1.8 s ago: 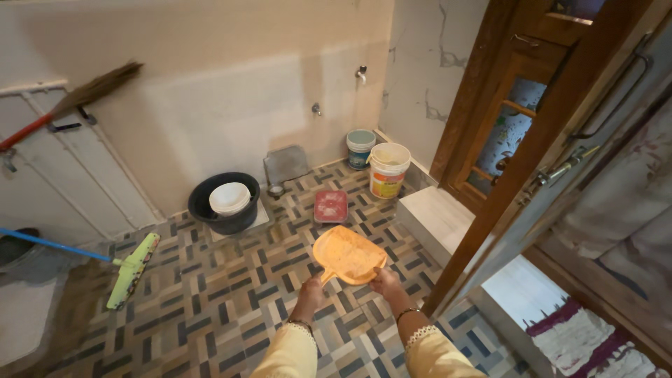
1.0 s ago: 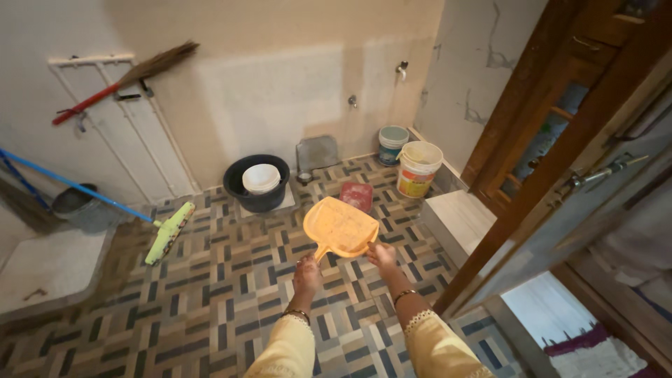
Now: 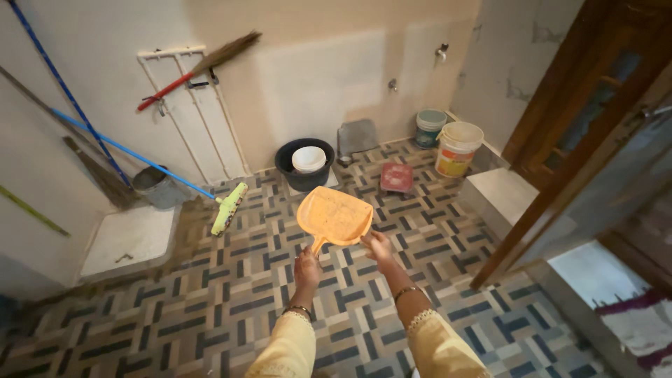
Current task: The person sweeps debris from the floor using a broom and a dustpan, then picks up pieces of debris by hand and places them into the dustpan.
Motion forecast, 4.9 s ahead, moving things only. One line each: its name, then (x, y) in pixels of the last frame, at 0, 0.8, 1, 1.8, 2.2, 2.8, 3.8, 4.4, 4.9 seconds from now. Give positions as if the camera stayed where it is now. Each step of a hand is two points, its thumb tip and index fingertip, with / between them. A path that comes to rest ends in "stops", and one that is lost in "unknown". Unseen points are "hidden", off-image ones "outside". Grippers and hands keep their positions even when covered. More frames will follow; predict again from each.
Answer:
orange plastic dustpan: (334, 217) (293, 251) (283, 258) (247, 344) (225, 357) outside outside outside outside
left hand: (316, 254)/(310, 247) (277, 294)/(271, 286) (267, 301)/(261, 292) outside outside outside outside outside outside
right hand: (362, 234)/(369, 230) (367, 304)/(383, 294) (384, 326)/(403, 316) outside outside outside outside outside outside

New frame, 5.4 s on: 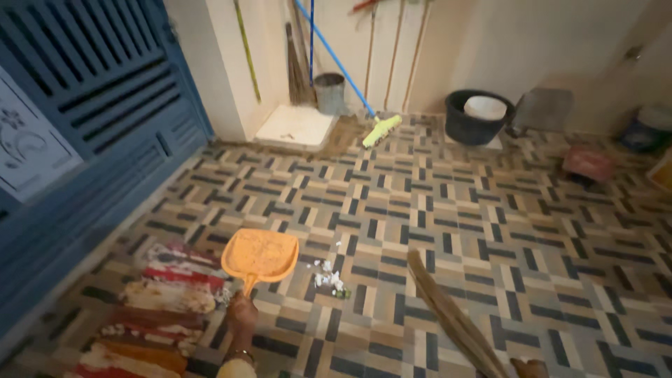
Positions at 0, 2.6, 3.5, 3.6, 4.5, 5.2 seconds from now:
orange plastic dustpan: (259, 257) (292, 309) (288, 306) (291, 305) (301, 299) (300, 302)
grass broom with green handle: (475, 347) (475, 347) (424, 293) (423, 293) (381, 278) (371, 284)
left hand: (249, 296)/(242, 291) (279, 327)/(279, 328) (276, 324)/(274, 323) (278, 323)/(278, 322) (294, 319)/(291, 309) (296, 318)/(292, 318)

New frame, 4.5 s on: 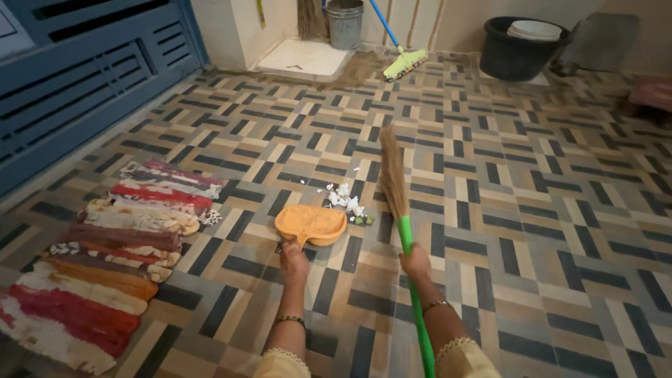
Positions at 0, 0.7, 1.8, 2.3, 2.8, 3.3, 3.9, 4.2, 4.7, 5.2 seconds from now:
orange plastic dustpan: (310, 226) (308, 229) (315, 237) (307, 229) (308, 232) (311, 236) (298, 213) (299, 222) (299, 229) (300, 234)
grass broom with green handle: (403, 217) (392, 224) (414, 225) (417, 216) (399, 224) (428, 231) (445, 238) (417, 235) (470, 239) (435, 225)
left hand: (300, 249)/(297, 237) (302, 247)/(297, 247) (301, 260)/(301, 259) (288, 254)/(287, 245) (290, 257)/(288, 249) (292, 259)/(290, 255) (282, 245)/(281, 237) (283, 250)/(281, 241) (284, 253)/(280, 241) (283, 258)/(279, 248)
right hand: (399, 253)/(410, 247) (405, 273)/(408, 255) (428, 271)/(429, 249) (431, 267)/(433, 242) (419, 272)/(420, 247) (436, 278)/(442, 256) (448, 283)/(456, 254) (435, 283)/(435, 252) (462, 284)/(474, 257) (455, 274)/(449, 248)

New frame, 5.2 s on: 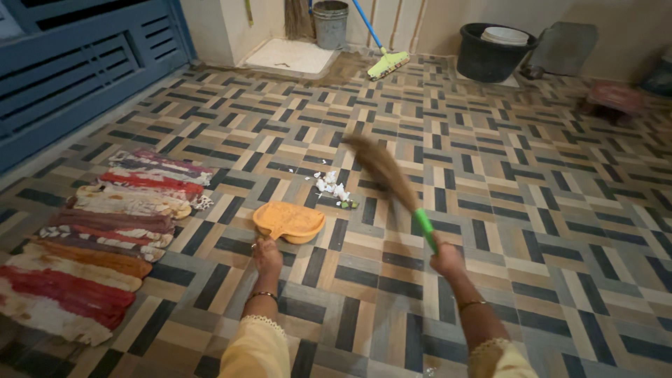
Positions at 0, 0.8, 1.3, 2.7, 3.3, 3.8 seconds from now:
grass broom with green handle: (417, 211) (415, 214) (421, 213) (473, 211) (455, 192) (465, 208)
right hand: (436, 257)/(431, 233) (431, 259)/(430, 233) (432, 258)/(436, 262) (458, 266)/(470, 265) (463, 259)/(472, 252) (460, 263)/(471, 253)

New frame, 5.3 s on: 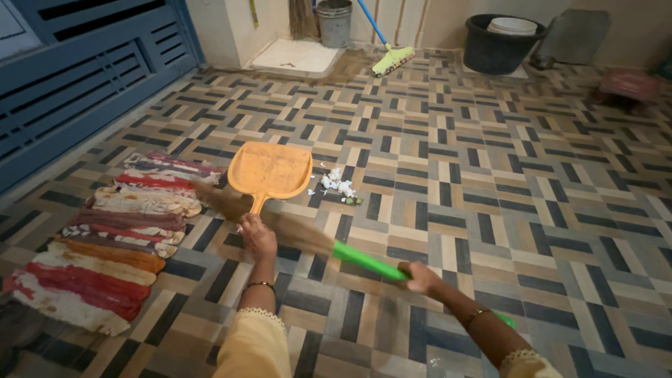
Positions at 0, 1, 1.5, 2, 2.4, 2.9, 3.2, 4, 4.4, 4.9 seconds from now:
orange plastic dustpan: (269, 173) (270, 181) (277, 184) (274, 187) (273, 189) (276, 188) (276, 187) (282, 192) (300, 206) (307, 222)
grass broom with green handle: (336, 249) (394, 267) (418, 242) (397, 253) (418, 233) (429, 273) (436, 240) (422, 227) (459, 213) (456, 219)
pile of white and green scraps: (338, 184) (338, 184) (346, 176) (352, 172) (367, 165) stops
left hand: (261, 223)/(256, 216) (262, 226)/(255, 218) (267, 228)/(257, 218) (269, 231)/(255, 218) (265, 231)/(255, 220) (266, 229)/(256, 217) (264, 227)/(256, 215) (266, 229)/(260, 218) (274, 233)/(272, 224) (281, 243)/(280, 232)
right hand: (400, 282)/(398, 275) (439, 299)/(450, 298) (454, 280)/(467, 280) (437, 287)/(448, 283) (450, 274)/(463, 273) (474, 304)/(487, 301) (471, 282)/(484, 282) (448, 268)/(464, 267) (465, 257)/(482, 263) (477, 283)/(473, 252)

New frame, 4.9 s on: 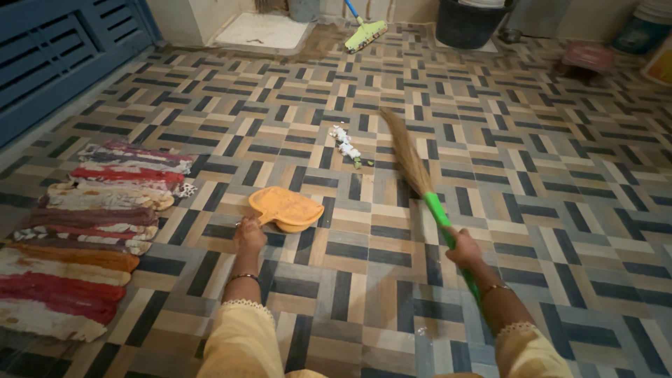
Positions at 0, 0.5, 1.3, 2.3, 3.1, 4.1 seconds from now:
grass broom with green handle: (428, 195) (516, 200) (519, 188) (491, 176) (417, 194) (426, 164)
right hand: (450, 254)/(445, 225) (489, 247)/(510, 234) (494, 237)/(513, 224) (478, 231)/(491, 216) (457, 244)/(454, 221) (423, 204)/(430, 192)

